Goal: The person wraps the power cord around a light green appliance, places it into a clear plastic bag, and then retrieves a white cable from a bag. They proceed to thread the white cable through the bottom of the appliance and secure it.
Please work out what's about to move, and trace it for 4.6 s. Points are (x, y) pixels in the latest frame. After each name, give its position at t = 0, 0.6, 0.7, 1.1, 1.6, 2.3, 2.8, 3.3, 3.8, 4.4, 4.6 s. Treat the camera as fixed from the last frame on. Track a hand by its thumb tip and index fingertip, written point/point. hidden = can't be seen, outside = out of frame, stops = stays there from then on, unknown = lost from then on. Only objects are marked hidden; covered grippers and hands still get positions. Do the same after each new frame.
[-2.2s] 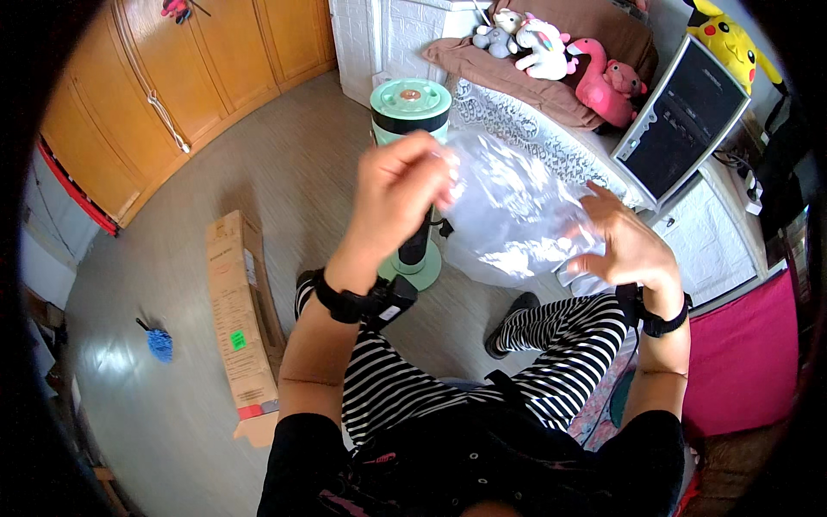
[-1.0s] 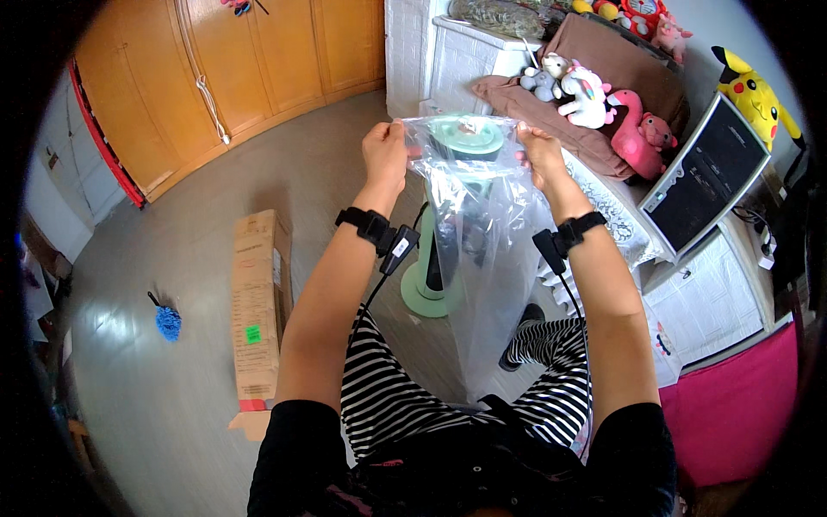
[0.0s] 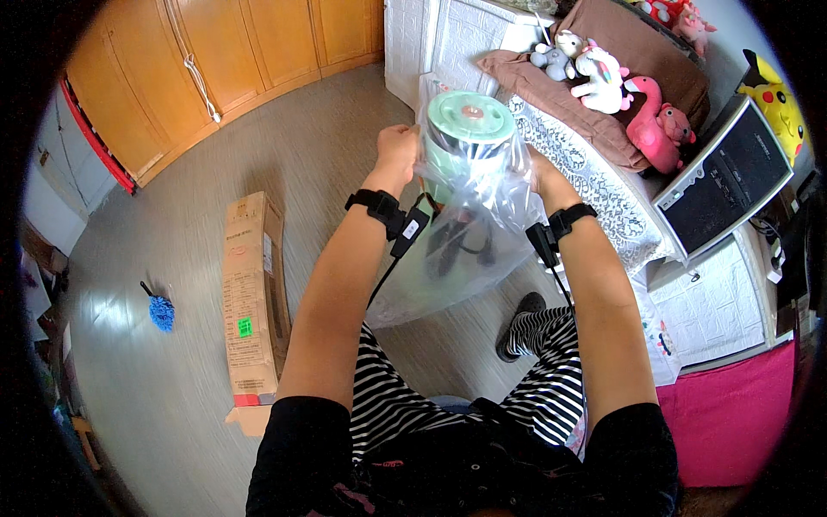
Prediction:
clear plastic bag: (463, 222) (466, 214) (462, 212) (477, 222) (478, 214) (486, 217) (486, 222) (478, 216) (473, 206) stops
left hand: (422, 129)/(422, 138) (411, 164)/(410, 175) (408, 171)/(408, 182) (414, 183)/(422, 186) (412, 196)/(425, 170) (464, 234)/(468, 228) (443, 219)/(463, 219) (403, 205)/(424, 215) (417, 187)/(418, 190) (419, 199)/(421, 202) (421, 267)/(426, 264)
right hand: (504, 148)/(497, 152) (506, 170)/(496, 174) (503, 182)/(495, 183) (519, 246)/(515, 234) (531, 214)/(514, 192) (511, 220)/(499, 201) (526, 209)/(514, 202) (511, 209)/(501, 203) (495, 205)/(491, 204) (510, 203)/(503, 202) (514, 197)/(506, 196)

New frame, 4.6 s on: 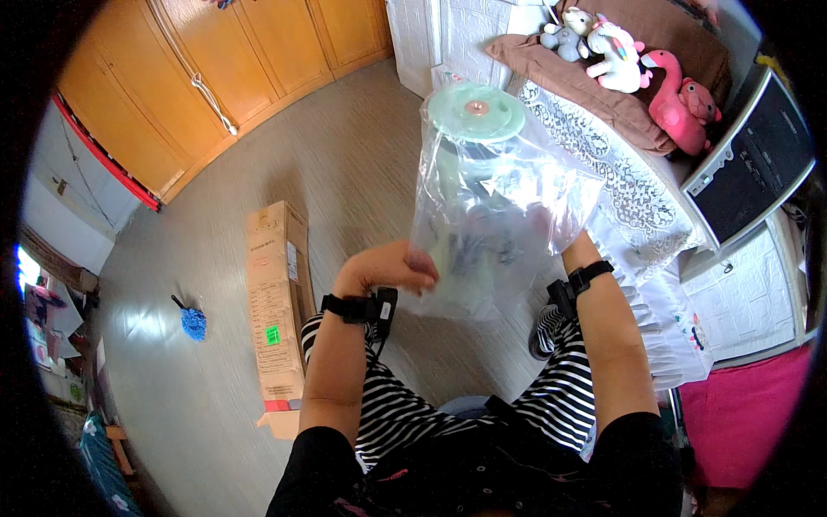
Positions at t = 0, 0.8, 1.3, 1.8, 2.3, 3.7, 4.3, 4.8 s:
clear plastic bag: (494, 209) (504, 246) (499, 244) (510, 225) (510, 227) (432, 240) (436, 203) (486, 134)
left hand: (432, 277)/(440, 271) (438, 188)/(441, 199) (435, 211)/(443, 213) (438, 222)/(448, 222) (449, 237)/(463, 239) (430, 256)/(432, 252) (432, 166)/(433, 164) (438, 201)/(430, 204)
right hand: (532, 193)/(524, 191) (531, 235)/(524, 235) (524, 231)/(517, 230) (526, 225)/(517, 233) (504, 262)/(503, 248) (513, 241)/(506, 237) (522, 166)/(519, 161) (512, 201)/(505, 199)

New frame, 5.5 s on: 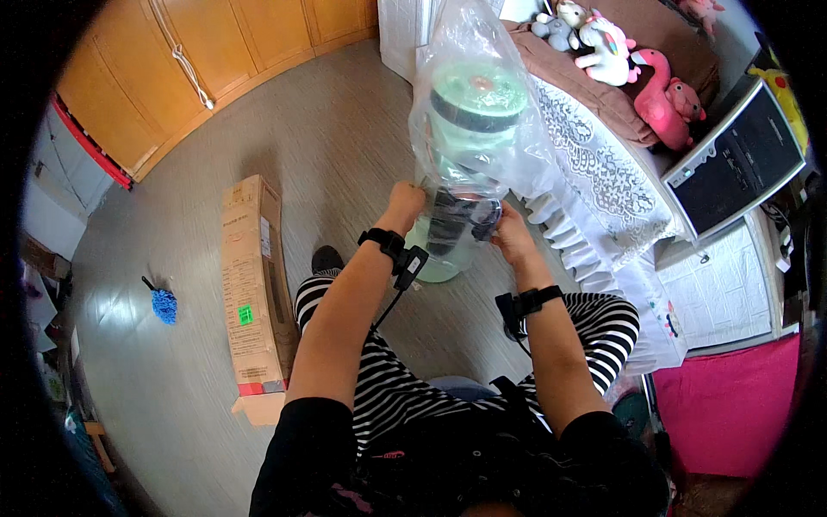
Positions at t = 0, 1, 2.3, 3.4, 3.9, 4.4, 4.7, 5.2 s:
clear plastic bag: (476, 129) (488, 135) (483, 154) (522, 149) (543, 188) (535, 186) (545, 190) (545, 191)
left hand: (423, 193)/(424, 195) (397, 204)/(393, 205) (437, 196)/(430, 182) (417, 241)/(419, 248) (407, 257)/(407, 264) (419, 227)/(417, 219) (416, 241)/(423, 240) (415, 258)/(421, 263)
right hand: (491, 215)/(490, 198) (482, 259)/(485, 253) (492, 217)/(488, 214) (484, 250)/(483, 249) (474, 258)/(473, 256) (478, 247)/(484, 236) (470, 264)/(474, 251) (478, 261)/(479, 252)

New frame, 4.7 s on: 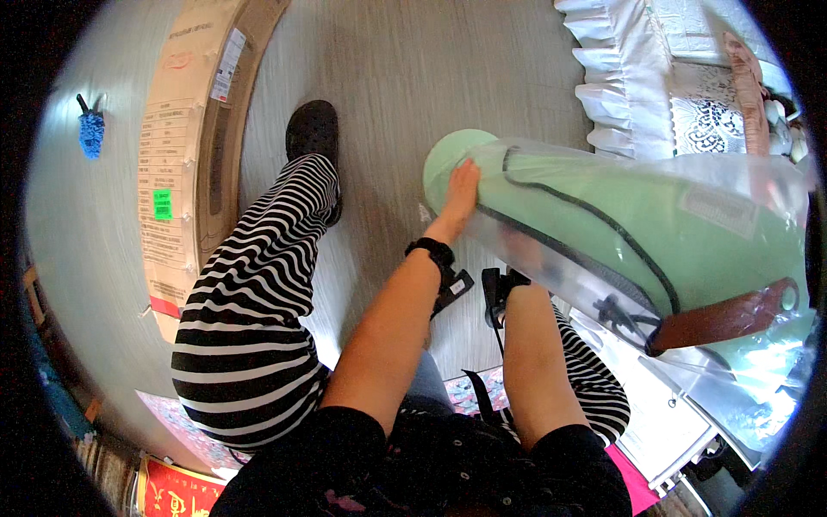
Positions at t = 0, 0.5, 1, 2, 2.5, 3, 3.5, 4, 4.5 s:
clear plastic bag: (653, 252) (650, 250) (637, 172) (639, 175) (635, 195) (620, 224) (588, 194) (504, 87) (270, 71)
light green tower fan: (640, 239) (640, 239) (640, 239) (682, 277) (673, 289) (649, 357) (608, 284) (516, 141) (356, 132)
left hand: (470, 171)/(475, 166) (452, 186)/(452, 192) (484, 155)/(481, 148) (732, 294)/(747, 170) (694, 307)/(715, 194) (637, 375)/(684, 279) (620, 249)/(605, 213) (454, 173)/(465, 174) (413, 177)/(418, 176)
right hand: (506, 223)/(517, 209) (516, 227)/(521, 213) (519, 261)/(518, 252) (684, 286)/(708, 223) (664, 306)/(689, 246) (625, 371)/(673, 301) (530, 331)/(590, 281) (479, 275)/(543, 228) (448, 256)/(512, 218)

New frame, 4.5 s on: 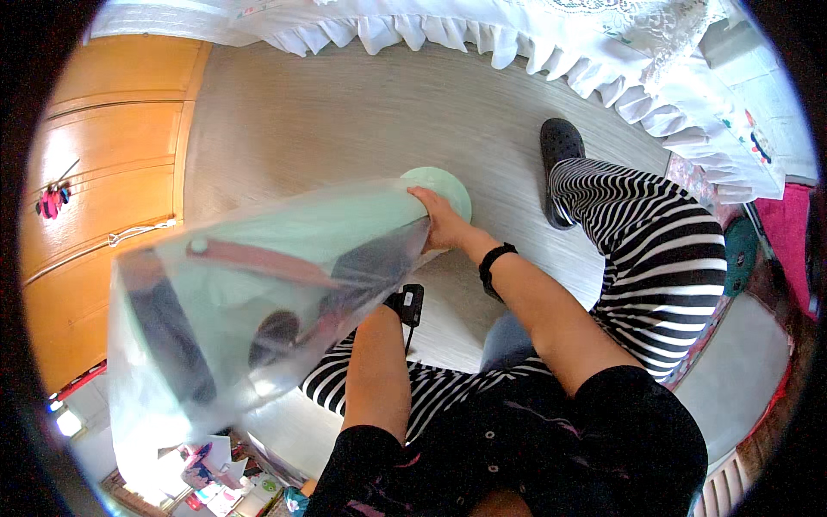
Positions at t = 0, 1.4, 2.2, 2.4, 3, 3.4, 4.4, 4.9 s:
clear plastic bag: (258, 297) (276, 236) (270, 235) (245, 249) (216, 201) (221, 201) (230, 223) (230, 223)
light green tower fan: (284, 284) (314, 295) (261, 304) (230, 306) (212, 238) (221, 236) (156, 181) (156, 181)
left hand: (366, 238)/(376, 229) (287, 296)/(263, 251) (320, 275)/(303, 238) (289, 275)/(273, 246) (266, 221)/(246, 212) (270, 216)/(240, 211) (366, 352)/(357, 339) (332, 346)/(331, 333)
right hand: (417, 250)/(410, 188) (387, 279)/(349, 172) (345, 275)/(306, 220) (314, 267)/(280, 228) (264, 220)/(259, 175) (283, 216)/(274, 162) (673, 315)/(679, 295) (705, 290)/(709, 280)

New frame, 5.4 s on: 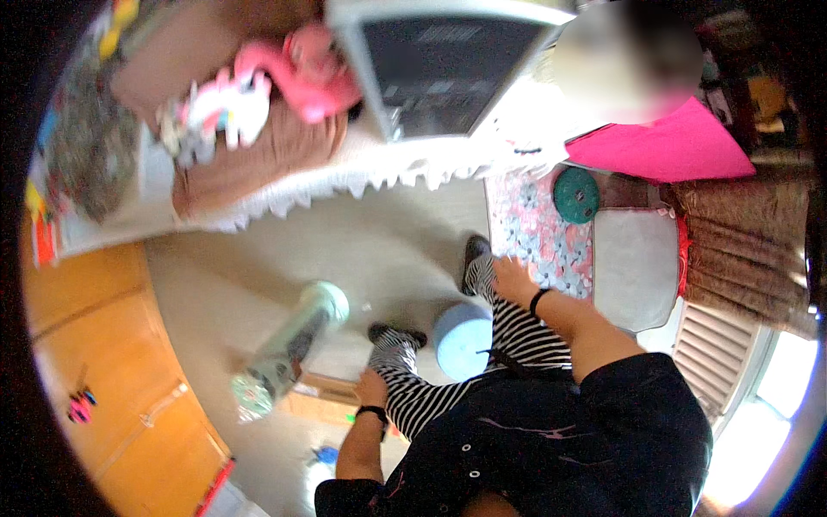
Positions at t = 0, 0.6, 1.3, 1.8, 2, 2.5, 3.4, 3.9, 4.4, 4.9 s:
leaf-patterned fabric basket with scissors and odds and ends: hidden (677, 79) (677, 79) (677, 79) (670, 81) (666, 86) (750, 157) (708, 148) (667, 106) (623, 78)
white power strip with plugs: (589, 22) (589, 22) (589, 22) (589, 22) (589, 22) (589, 22) (589, 22) (579, 19) outside outside
left hand: (376, 372)/(371, 374) (375, 274)/(368, 272) (393, 230)/(385, 234) (459, 262)/(449, 267) (489, 266)/(480, 274) (544, 229)/(523, 232) (618, 140)/(604, 124) (563, 35)/(540, 6) outside (549, 4)/outside
right hand: (494, 280)/(497, 265) (598, 276)/(595, 274) (716, 210)/(707, 207) (696, 98)/(690, 105) (672, 100)/(674, 104) (665, 109)/(664, 104) (763, 205)/(751, 180) (722, 196)/(709, 175) (690, 143)/(675, 128) (649, 105)/(635, 93)

